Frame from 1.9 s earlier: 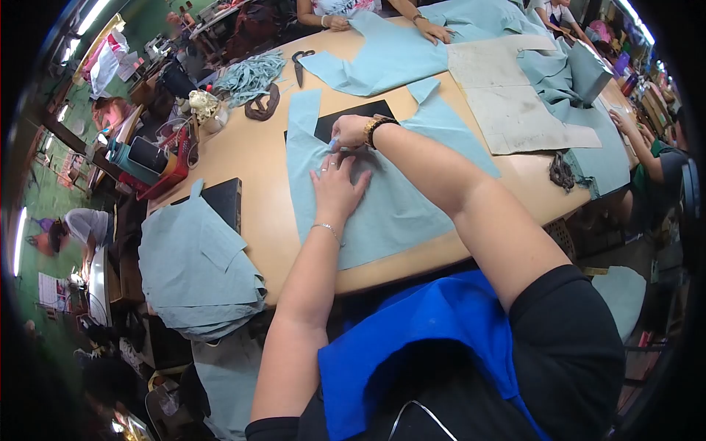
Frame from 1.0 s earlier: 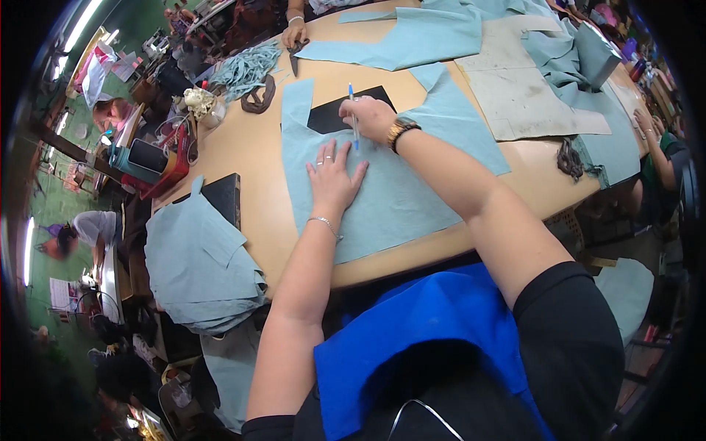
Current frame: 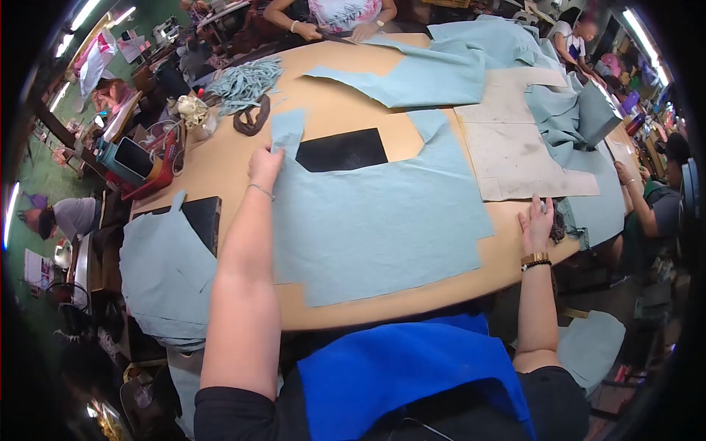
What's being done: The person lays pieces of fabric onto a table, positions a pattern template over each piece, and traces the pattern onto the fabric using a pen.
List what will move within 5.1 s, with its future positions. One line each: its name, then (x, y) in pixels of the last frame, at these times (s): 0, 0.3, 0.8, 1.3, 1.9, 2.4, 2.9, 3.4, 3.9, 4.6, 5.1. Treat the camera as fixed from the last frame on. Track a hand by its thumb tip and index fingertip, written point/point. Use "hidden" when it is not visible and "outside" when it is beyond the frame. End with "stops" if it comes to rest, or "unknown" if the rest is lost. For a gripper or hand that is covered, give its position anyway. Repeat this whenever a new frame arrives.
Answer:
blue ballpoint pen: (544, 207) (542, 201) (547, 194) (604, 173) (571, 167) (497, 200) (482, 207) (487, 205) (481, 207) (478, 204) (488, 206)
cardboard bag pattern template: (507, 138) (507, 138) (523, 145) (554, 129) (412, 206) (386, 241) (373, 239) (381, 242) (376, 242) stops
light blue fabric bag panel: (377, 226) (288, 134) stops
left hand: (281, 147)/(266, 145) (273, 158)/(244, 151) (360, 296)/(345, 258) (348, 293)/(332, 257) (282, 197)/(329, 187) (282, 240)/(270, 228) (275, 241)/(261, 227) (283, 254)/(268, 238) (276, 249)/(260, 232) stops
right hand: (535, 195)/(546, 196) (533, 188)/(545, 190) (544, 179)/(555, 185) (589, 131)/(594, 121) (527, 138)/(503, 118) (470, 192)/(475, 172) (458, 209)/(469, 185) (463, 206)/(475, 183) (457, 207)/(470, 187) (456, 206)/(467, 188) (466, 203)/(471, 186)

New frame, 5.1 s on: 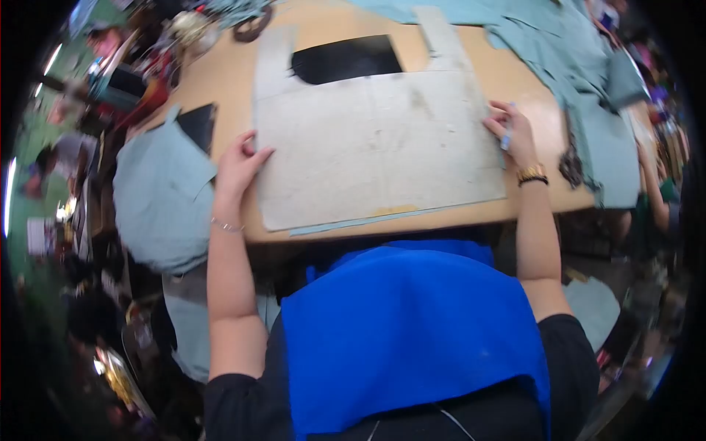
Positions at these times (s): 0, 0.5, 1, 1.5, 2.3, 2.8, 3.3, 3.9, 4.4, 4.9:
blue ballpoint pen: (507, 129) (511, 129) (503, 107) (430, 68) (397, 75) (399, 73) (475, 58) (470, 60) (473, 64) (484, 73)
left hand: (271, 151)/(254, 134) (272, 152)/(255, 137) (345, 106)/(336, 78) (355, 108)/(350, 84) (354, 106)/(353, 88) (325, 109)/(314, 89) (315, 111)/(298, 91) stops
right hand: (485, 121)/(490, 105) (485, 120)/(490, 104) (487, 81)/(475, 77) (402, 69)/(399, 66) (374, 80)/(378, 79) (374, 79)/(377, 78) (447, 54)/(448, 55) (446, 59)/(448, 60) (451, 59)/(451, 59) (463, 61)/(459, 58)

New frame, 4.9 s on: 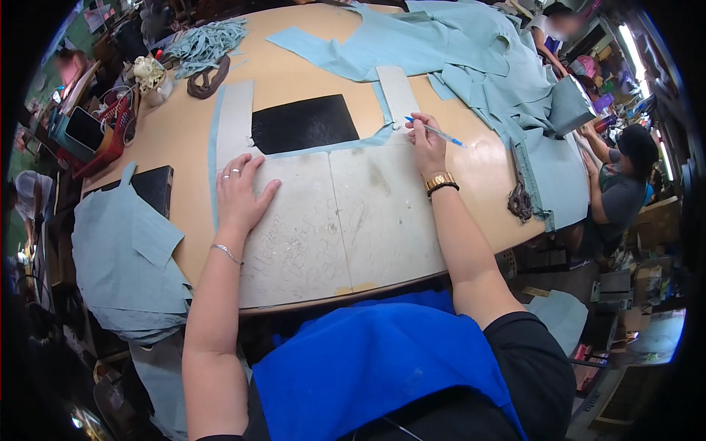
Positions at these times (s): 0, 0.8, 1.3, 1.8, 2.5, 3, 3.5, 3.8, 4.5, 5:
blue ballpoint pen: (435, 131) (421, 115) (424, 119) (424, 117) (424, 117) (425, 116) (428, 116) (426, 113) (463, 183) (460, 183)
left hand: (274, 183)/(259, 160) (272, 181)/(254, 160) (273, 186)/(255, 163) (273, 184)/(256, 162) (273, 185)/(256, 162) (272, 182)/(256, 160) (273, 181)/(257, 158) (273, 180)/(257, 157) (234, 194)/(209, 172) (237, 196)/(209, 172)
right hand: (415, 121)/(410, 117) (402, 108)/(398, 105) (403, 112)/(400, 108) (404, 109)/(400, 106) (404, 110)/(400, 108) (406, 108)/(402, 106) (410, 109)/(405, 107) (410, 105)/(405, 103) (436, 177)/(441, 162) (434, 176)/(437, 163)

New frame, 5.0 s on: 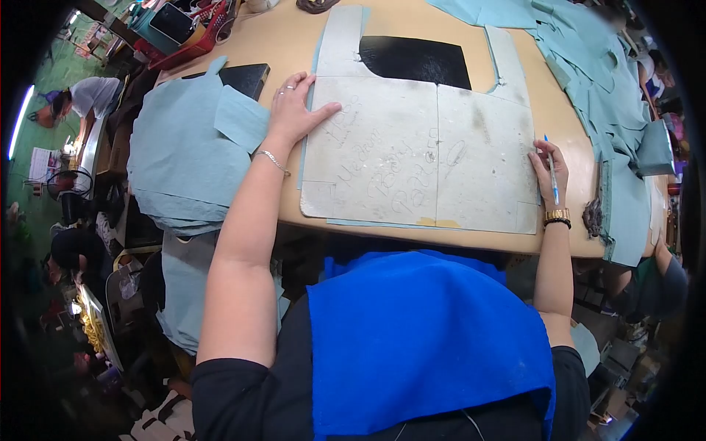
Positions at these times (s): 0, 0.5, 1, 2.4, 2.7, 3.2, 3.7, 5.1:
blue ballpoint pen: (552, 171) (557, 170) (563, 172) (471, 89) (481, 82) (531, 92) (530, 92) (394, 52)
left hand: (336, 106)/(310, 77) (373, 99)/(362, 67) (425, 111)/(421, 81) (420, 115)/(414, 89) (389, 107)/(368, 74) (389, 108)/(368, 75) (388, 108)/(368, 75) (372, 100)/(357, 75)
right hand: (531, 154)/(537, 143) (546, 148)/(545, 141) (561, 148)/(551, 141) (446, 87)/(449, 88) (461, 75)/(461, 75) (511, 85)/(511, 87) (506, 84)/(507, 87) (369, 60)/(371, 60)

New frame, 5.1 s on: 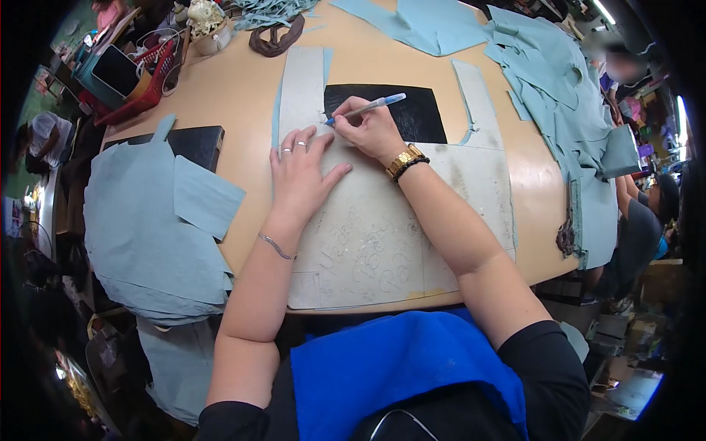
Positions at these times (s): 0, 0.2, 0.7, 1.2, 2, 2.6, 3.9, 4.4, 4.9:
blue ballpoint pen: (366, 108) (368, 110) (376, 104) (376, 104) (365, 114) (365, 113) (563, 243) (583, 229) (526, 203)
cardboard bag pattern template: (404, 220) (404, 220) (404, 220) (401, 221) (402, 222) (404, 222) (431, 243) (555, 155) (561, 164)
light blue fabric bag panel: (328, 64) (328, 64) (328, 64) (328, 64) (328, 64) (328, 64) (328, 64) (401, 211) (145, 275)
left hand: (345, 168)/(326, 139) (346, 168)/(327, 139) (318, 146)/(289, 117) (310, 170)/(309, 157) (303, 181)/(311, 163) (309, 180)/(310, 162) (282, 151)/(274, 137) (305, 174)/(284, 163) (90, 342)/(83, 336)
right hand: (339, 120)/(340, 119) (339, 120)/(341, 119) (346, 112)/(347, 112) (344, 113)/(344, 114) (337, 124)/(337, 121) (339, 124)/(339, 121) (547, 219)/(547, 202) (586, 204)/(603, 216) (512, 189)/(528, 170)

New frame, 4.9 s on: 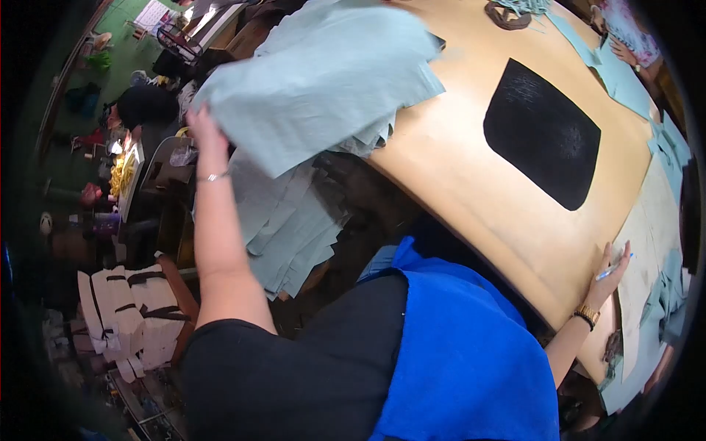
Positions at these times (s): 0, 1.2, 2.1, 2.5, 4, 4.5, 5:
blue ballpoint pen: (613, 268) (588, 274) (621, 275) hidden (582, 306) (616, 337) hidden
cardboard bag pattern template: (649, 243) (649, 243) (649, 243) (649, 243) (649, 243) (645, 261) (652, 250)
light blue fabric bag panel: (314, 88) (331, 195) stops
light blue fabric bag panel: hidden (358, 60) (541, 174) (581, 262) (552, 197) (544, 196) (544, 196)
left hand: (209, 101)/(203, 96) (355, 49)/(358, 49) (494, 180)/(500, 175) (471, 112)/(461, 102) (451, 181)/(471, 176) unknown
right hand: (611, 246)/(629, 242) (584, 260)/(597, 252) (615, 254)/(626, 241) unknown

